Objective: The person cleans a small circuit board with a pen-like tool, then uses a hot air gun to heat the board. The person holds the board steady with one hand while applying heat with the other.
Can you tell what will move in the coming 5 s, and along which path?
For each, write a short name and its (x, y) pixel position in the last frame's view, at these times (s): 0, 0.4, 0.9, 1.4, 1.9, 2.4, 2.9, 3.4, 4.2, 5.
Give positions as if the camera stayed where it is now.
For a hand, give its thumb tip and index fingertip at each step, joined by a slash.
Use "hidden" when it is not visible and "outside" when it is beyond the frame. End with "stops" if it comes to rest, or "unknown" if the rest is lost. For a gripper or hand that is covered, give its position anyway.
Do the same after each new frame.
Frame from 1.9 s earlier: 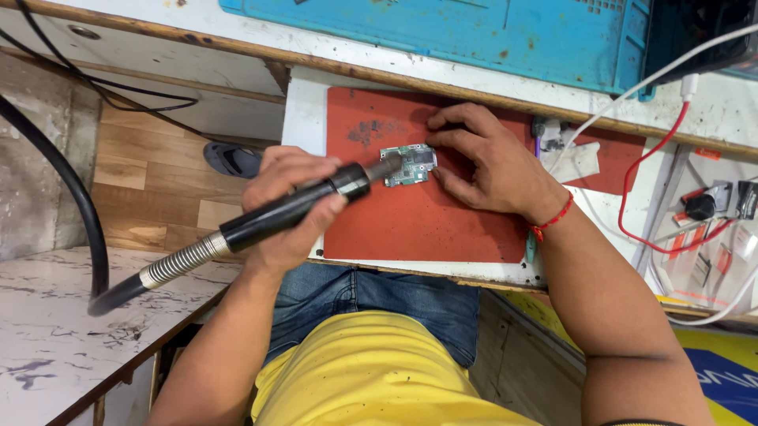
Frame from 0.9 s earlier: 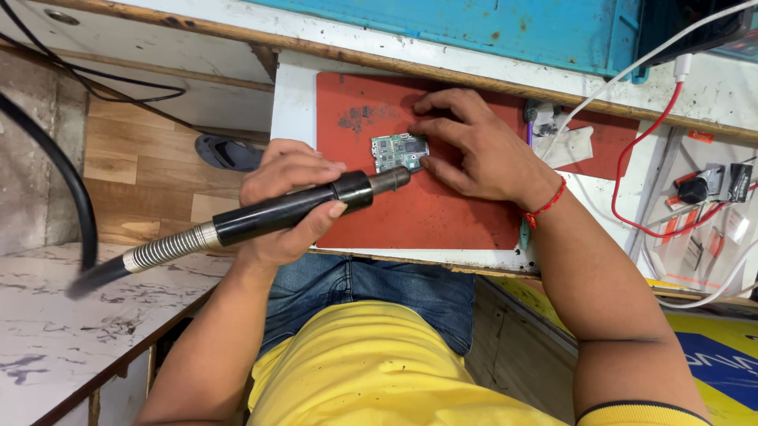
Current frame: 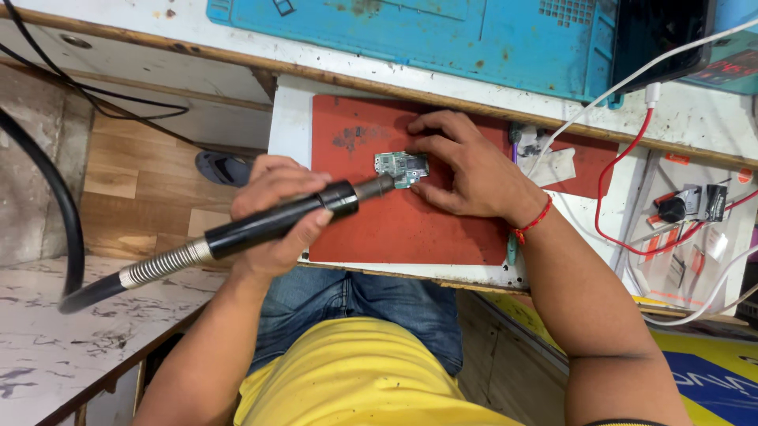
left hand: (322, 205)/(310, 180) (321, 207)/(310, 180) (318, 206)/(306, 179) (324, 211)/(312, 183) (329, 216)/(319, 184) (332, 210)/(319, 181) stops
right hand: (420, 191)/(410, 151) (419, 189)/(407, 149) (417, 188)/(404, 143) (417, 186)/(406, 144) (421, 179)/(406, 145) stops

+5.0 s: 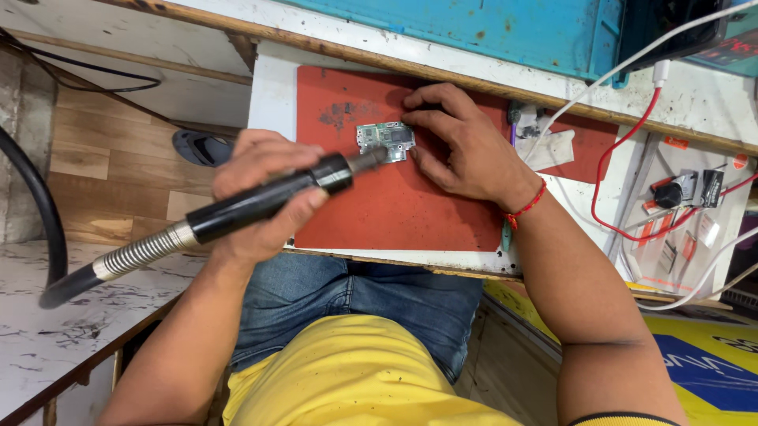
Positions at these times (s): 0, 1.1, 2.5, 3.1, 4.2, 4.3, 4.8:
black hot air gun handpiece: (261, 201) (245, 194) (246, 186) (266, 199) (262, 194) (269, 207) (267, 209)
left hand: (325, 192)/(311, 160) (314, 184)/(300, 156) (312, 177)/(297, 149) (327, 187)/(314, 155) stops

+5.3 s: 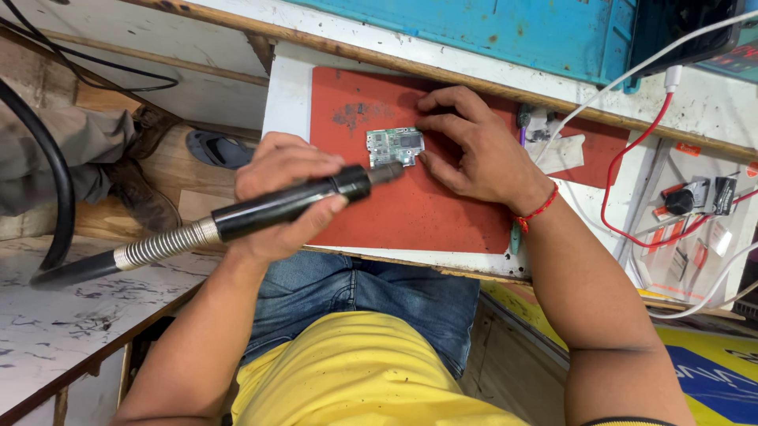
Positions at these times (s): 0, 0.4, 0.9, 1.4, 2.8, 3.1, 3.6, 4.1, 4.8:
black hot air gun handpiece: (284, 205) (286, 206) (273, 197) (266, 191) (262, 187) (264, 188) (271, 191) (285, 201) (287, 205)
left hand: (341, 197)/(331, 165) (340, 194)/(331, 163) (327, 183)/(319, 158) (327, 185)/(316, 157) (325, 178)/(313, 152) (327, 178)/(316, 153) (329, 178)/(317, 150) (340, 195)/(334, 164) (337, 197)/(329, 166)
right hand: (426, 157)/(420, 124) (429, 155)/(423, 124) (417, 173)/(413, 127) (424, 169)/(414, 125) (421, 169)/(413, 127) (420, 168)/(413, 126) (421, 168)/(413, 127) stops

